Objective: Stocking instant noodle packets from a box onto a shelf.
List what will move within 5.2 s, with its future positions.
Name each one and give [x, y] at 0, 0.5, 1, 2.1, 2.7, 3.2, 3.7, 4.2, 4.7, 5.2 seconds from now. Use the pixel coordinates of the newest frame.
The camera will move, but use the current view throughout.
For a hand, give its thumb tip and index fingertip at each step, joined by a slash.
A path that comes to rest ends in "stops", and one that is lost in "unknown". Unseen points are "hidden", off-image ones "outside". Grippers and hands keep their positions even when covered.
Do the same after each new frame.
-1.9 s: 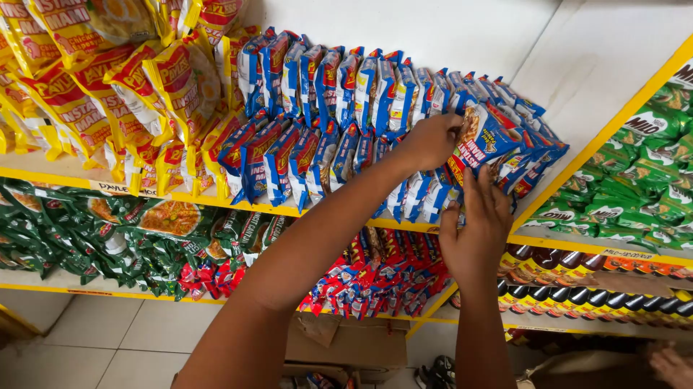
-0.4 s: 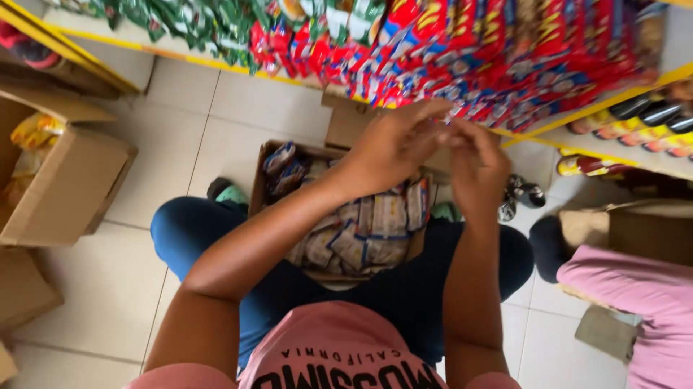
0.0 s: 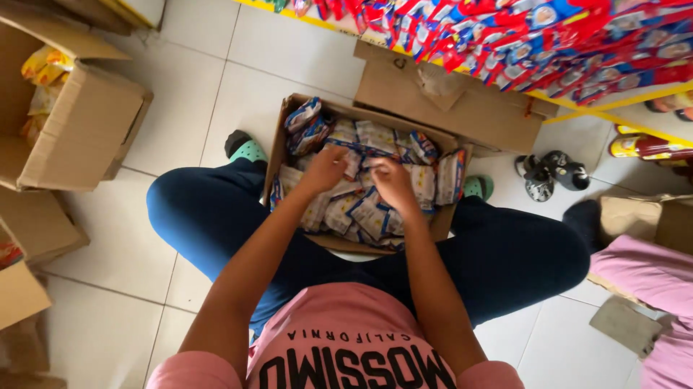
blue instant noodle packet: hidden [324, 211] [334, 220] [351, 199] [353, 191] [363, 169] [397, 134] [519, 84] outside hidden
left hand: [347, 161]/[346, 153] [311, 199]/[305, 191] [334, 213]/[335, 216] [341, 210]/[339, 211] [342, 194]/[346, 193] [347, 178]/[350, 173] [359, 143]/[366, 129] [443, 82]/[458, 53] unknown
right hand: [374, 170]/[373, 162] [339, 209]/[333, 204] [345, 193]/[342, 197] [374, 186]/[369, 179] [374, 180]/[370, 175] [392, 165]/[388, 155] [434, 148]/[439, 130] [556, 141]/[598, 100] outside unknown

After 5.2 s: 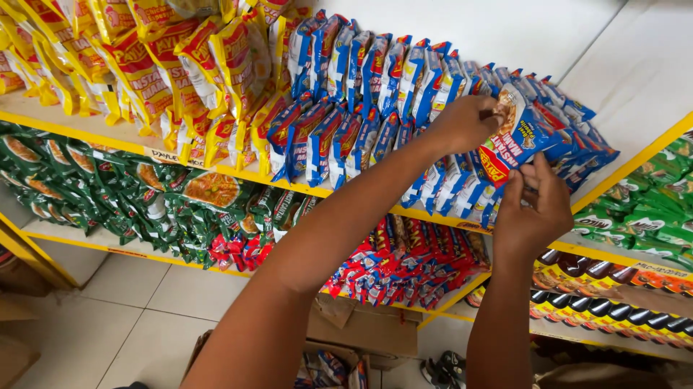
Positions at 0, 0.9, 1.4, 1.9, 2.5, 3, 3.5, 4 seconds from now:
left hand: [502, 119]/[501, 112] [497, 124]/[488, 121] [491, 124]/[482, 119] [393, 244]/[395, 219] [233, 364]/[230, 358] outside outside outside
right hand: [517, 173]/[539, 153] [512, 169]/[523, 150] [514, 178]/[532, 158] [392, 260]/[398, 246] [255, 370]/[252, 365] outside outside [273, 388]/[278, 386]

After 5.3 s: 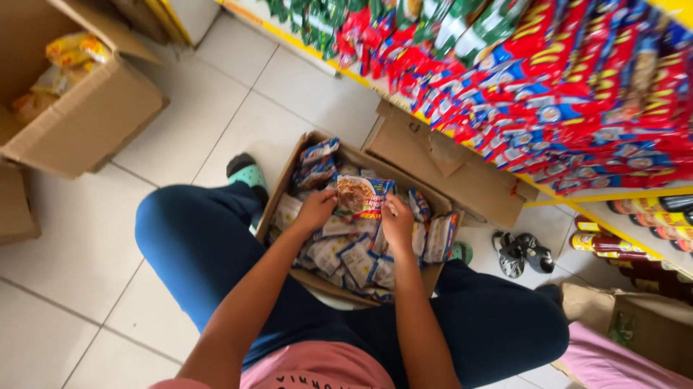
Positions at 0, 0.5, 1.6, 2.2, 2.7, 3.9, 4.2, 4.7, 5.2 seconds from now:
blue instant noodle packet: [365, 197] [419, 167] hidden outside outside hidden hidden hidden hidden
blue instant noodle packet: [287, 211] hidden hidden hidden hidden hidden hidden hidden [302, 219]
left hand: [335, 200]/[339, 197] [375, 166]/[380, 149] outside outside outside outside [449, 191]/[450, 180] [339, 197]/[334, 194] [299, 203]/[287, 202]
right hand: [384, 206]/[385, 198] [427, 192]/[439, 176] outside outside outside outside [459, 199]/[463, 188] [352, 223]/[348, 216] [327, 235]/[324, 223]

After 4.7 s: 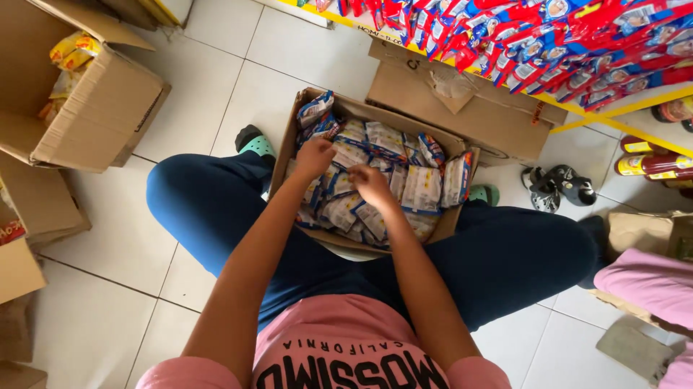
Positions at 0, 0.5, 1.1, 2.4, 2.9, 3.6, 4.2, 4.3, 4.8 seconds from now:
blue instant noodle packet: hidden [309, 180] [323, 184] [345, 175] [351, 174] [396, 134] [644, 25] outside hidden
left hand: [336, 150]/[331, 149] [302, 165]/[290, 166] [309, 159]/[304, 172] [327, 178]/[329, 179] [330, 174]/[333, 172] [357, 134]/[366, 126] [505, 19]/outside outside unknown
right hand: [354, 175]/[349, 169] [333, 192]/[329, 180] [336, 191]/[334, 185] [372, 177]/[369, 168] [373, 181]/[371, 170] [421, 153]/[429, 138] [626, 110]/outside outside unknown

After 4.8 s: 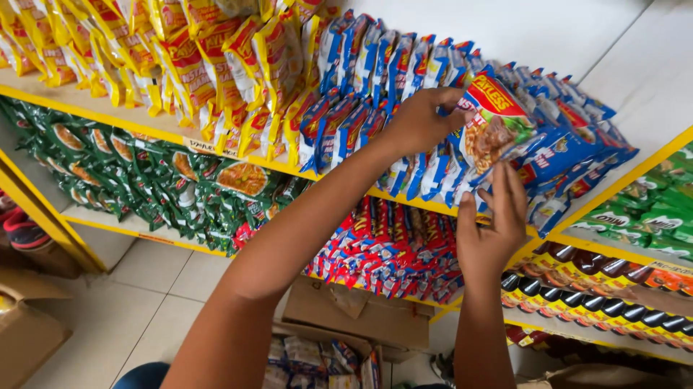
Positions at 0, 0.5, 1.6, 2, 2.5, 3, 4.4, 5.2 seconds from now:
blue instant noodle packet: [493, 121] [483, 116] [486, 116] [490, 105] [528, 125] stops
blue instant noodle packet: hidden hidden hidden hidden hidden hidden [252, 388] [276, 388]
left hand: [470, 117]/[474, 100] [485, 128]/[482, 111] [477, 129]/[470, 123] [476, 120]/[474, 111] [376, 251]/[377, 231] [260, 357]/[257, 355] [232, 362]/[230, 380] outside
right hand: [469, 195]/[500, 165] [455, 184]/[479, 154] [459, 171]/[478, 150] [466, 172]/[484, 146] [398, 261]/[399, 246] [285, 351]/[280, 344] outside/[263, 388] [299, 377]/[295, 372]

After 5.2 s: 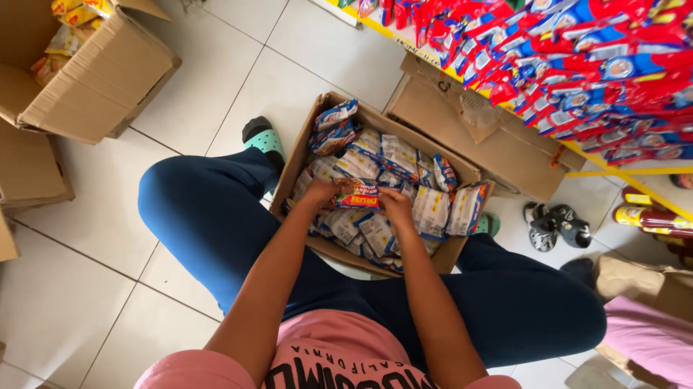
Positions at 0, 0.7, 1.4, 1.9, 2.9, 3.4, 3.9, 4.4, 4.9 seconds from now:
blue instant noodle packet: [356, 194] [391, 151] outside hidden hidden hidden hidden hidden hidden
left hand: [340, 190]/[337, 193] [360, 147]/[362, 140] outside unknown
right hand: [380, 194]/[377, 188] [422, 168]/[426, 152] outside unknown

